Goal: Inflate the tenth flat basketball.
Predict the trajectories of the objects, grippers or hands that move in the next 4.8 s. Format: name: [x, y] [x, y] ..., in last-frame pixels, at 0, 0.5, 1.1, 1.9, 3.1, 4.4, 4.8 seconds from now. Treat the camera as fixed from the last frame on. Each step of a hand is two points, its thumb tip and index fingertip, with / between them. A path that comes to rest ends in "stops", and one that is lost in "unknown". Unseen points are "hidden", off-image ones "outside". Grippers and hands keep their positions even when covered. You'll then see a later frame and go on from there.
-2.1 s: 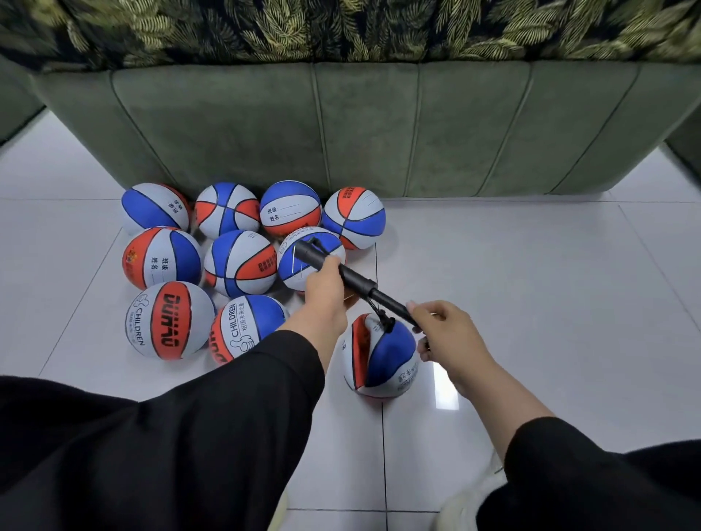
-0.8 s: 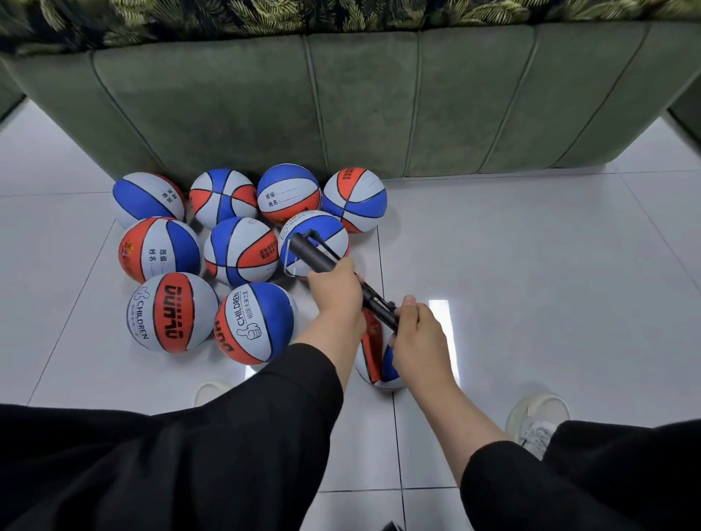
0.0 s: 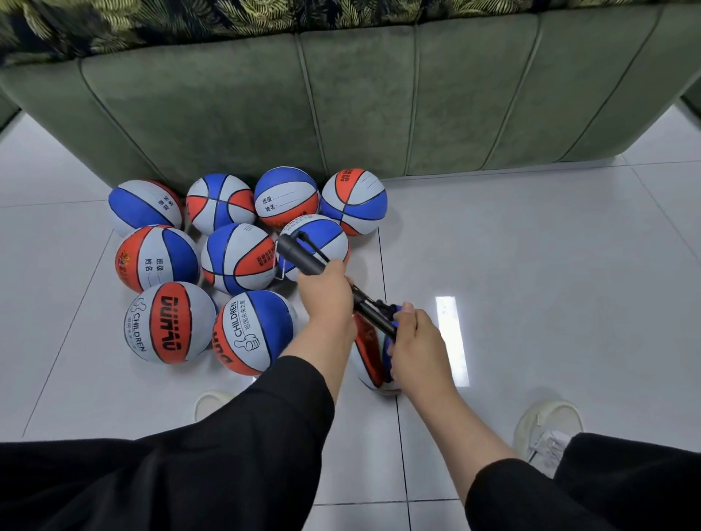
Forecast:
left hand: [338, 270]/[332, 266] [351, 288]/[344, 285] [338, 280]/[330, 276] [352, 276]/[349, 274] [342, 267]/[331, 266] [328, 263]/[314, 264] [341, 268]/[331, 266]
right hand: [406, 301]/[388, 316] [400, 302]/[385, 316] [413, 301]/[395, 316] [414, 297]/[395, 313] [413, 297]/[394, 306] [429, 301]/[410, 310] [413, 299]/[396, 308]

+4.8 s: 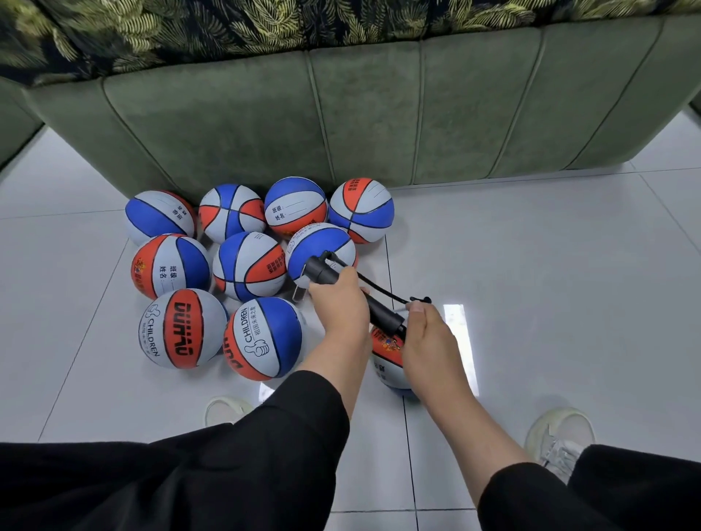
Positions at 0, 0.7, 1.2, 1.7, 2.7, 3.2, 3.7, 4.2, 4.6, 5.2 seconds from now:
left hand: [349, 275]/[339, 274] [355, 284]/[346, 281] [337, 271]/[323, 274] [350, 275]/[339, 277] [334, 270]/[321, 274] [351, 280]/[343, 279] [339, 275]/[328, 278] [335, 268]/[324, 272] [344, 275]/[332, 276] [328, 264]/[319, 269]
right hand: [420, 305]/[403, 315] [430, 305]/[411, 314] [440, 303]/[421, 308] [427, 296]/[409, 305] [439, 303]/[422, 309] [418, 297]/[407, 307] [442, 302]/[425, 310] [446, 297]/[429, 301] [439, 301]/[421, 310] [448, 301]/[432, 306]

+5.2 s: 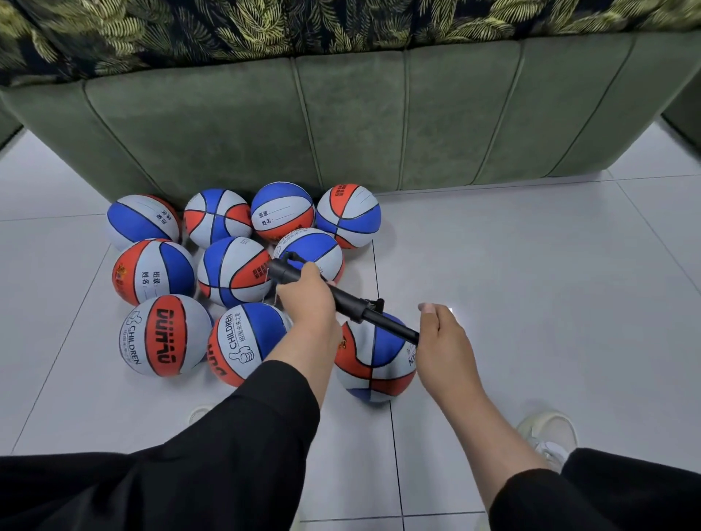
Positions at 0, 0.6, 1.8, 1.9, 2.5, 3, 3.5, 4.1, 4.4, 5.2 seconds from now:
black hand air pump: [343, 302] [352, 301] [350, 298] [354, 299] [342, 297] [358, 297] [353, 299] [336, 300] [353, 297] [344, 300]
left hand: [313, 269]/[304, 275] [332, 274]/[324, 274] [326, 272]/[318, 275] [336, 274]/[327, 276] [313, 266]/[308, 271] [345, 271]/[339, 274] [337, 274]/[331, 275] [304, 267]/[296, 273] [335, 273]/[328, 275] [321, 270]/[314, 274]
right hand: [431, 307]/[416, 311] [418, 299]/[402, 307] [430, 298]/[412, 304] [421, 297]/[404, 304] [434, 295]/[418, 301] [412, 291]/[400, 306] [421, 299]/[405, 307] [429, 304]/[414, 309] [421, 298]/[403, 302] [417, 300]/[402, 307]

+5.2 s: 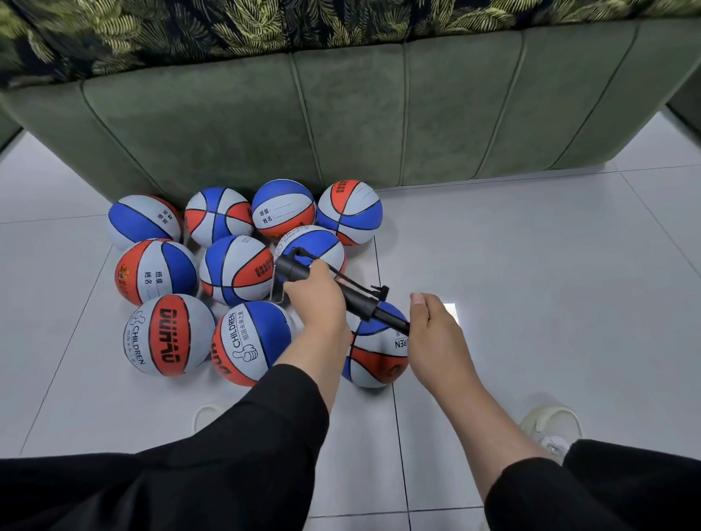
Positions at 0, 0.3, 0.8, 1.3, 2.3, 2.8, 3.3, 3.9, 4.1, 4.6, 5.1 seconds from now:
left hand: [323, 267]/[316, 272] [345, 271]/[336, 271] [312, 264]/[307, 268] [339, 271]/[331, 271] [310, 271]/[301, 276] [330, 271]/[319, 272] [307, 260]/[298, 265] [332, 275]/[325, 275] [329, 272]/[323, 272] [310, 270]/[304, 277] [330, 278]/[325, 277]
right hand: [421, 296]/[405, 303] [416, 291]/[399, 297] [439, 292]/[423, 294] [412, 292]/[396, 305] [417, 296]/[404, 301] [417, 293]/[403, 301] [424, 294]/[416, 293] [410, 289]/[393, 293] [408, 291]/[393, 303] [424, 291]/[411, 292] [402, 295]/[388, 307]

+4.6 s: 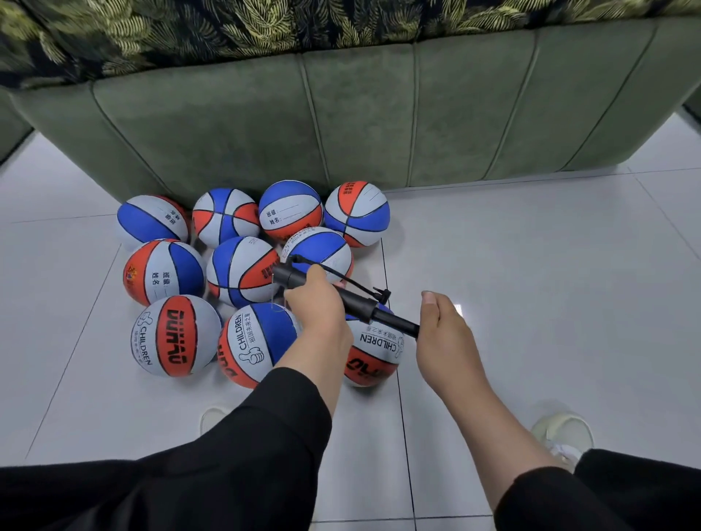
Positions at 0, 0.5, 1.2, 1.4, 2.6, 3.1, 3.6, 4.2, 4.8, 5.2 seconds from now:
black hand air pump: [346, 301] [354, 306] [349, 304] [355, 311] [346, 306] [349, 306] [353, 287] [407, 275] [431, 286] [430, 287]
red, white and blue basketball: [365, 345] [365, 345] [365, 345] [365, 345] [365, 345] [365, 345] [365, 345] [365, 345] [370, 303] [369, 304]
left hand: [318, 273]/[311, 280] [338, 282]/[333, 280] [328, 279]/[317, 285] [337, 285]/[331, 287] [323, 275]/[320, 276] [323, 274]/[314, 275] [348, 261]/[343, 266] [369, 267]/[374, 272] [382, 310]/[342, 289] [373, 314]/[347, 284]
right hand: [434, 296]/[420, 297] [412, 300]/[397, 312] [428, 297]/[412, 297] [417, 302]/[400, 309] [420, 306]/[406, 323] [431, 308]/[411, 309] [392, 300]/[382, 322] [413, 297]/[416, 294] [415, 301]/[419, 305] [408, 301]/[412, 306]

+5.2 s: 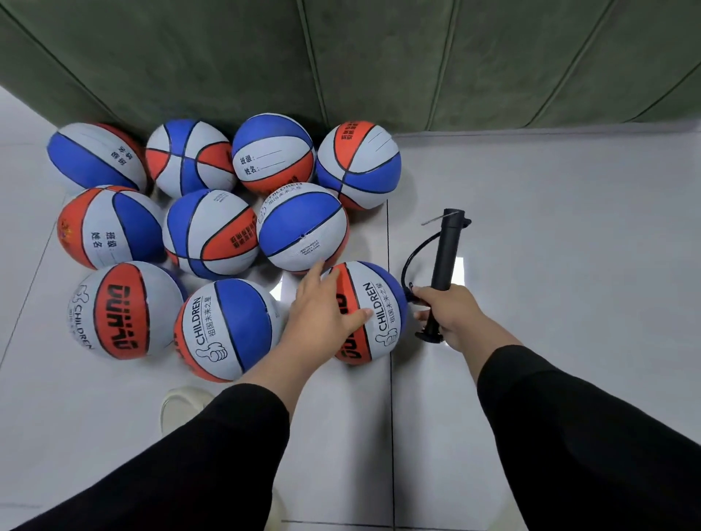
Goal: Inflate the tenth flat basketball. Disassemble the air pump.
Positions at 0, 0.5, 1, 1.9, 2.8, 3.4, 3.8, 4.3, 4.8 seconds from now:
black hand air pump: [442, 274] [424, 290] [430, 275] [402, 276] [404, 298] [408, 289] [431, 221] [468, 309] [385, 129]
red, white and blue basketball: [359, 313] [353, 319] [371, 328] [358, 332] [321, 333] [310, 344] [303, 371] stops
left hand: [366, 308]/[338, 264] [377, 317]/[365, 270] [386, 330]/[353, 272] [395, 345]/[370, 280] [335, 343]/[316, 297] [306, 302]/[298, 276] [279, 125]/[295, 105] [392, 275]/[406, 213] [402, 176]/[345, 167]
right hand: [413, 289]/[416, 296] [396, 302]/[400, 315] [406, 302]/[410, 304] [398, 307]/[406, 309] [372, 323]/[377, 327] [374, 311]/[379, 314] [382, 258]/[390, 263] [415, 475]/[428, 374] unknown

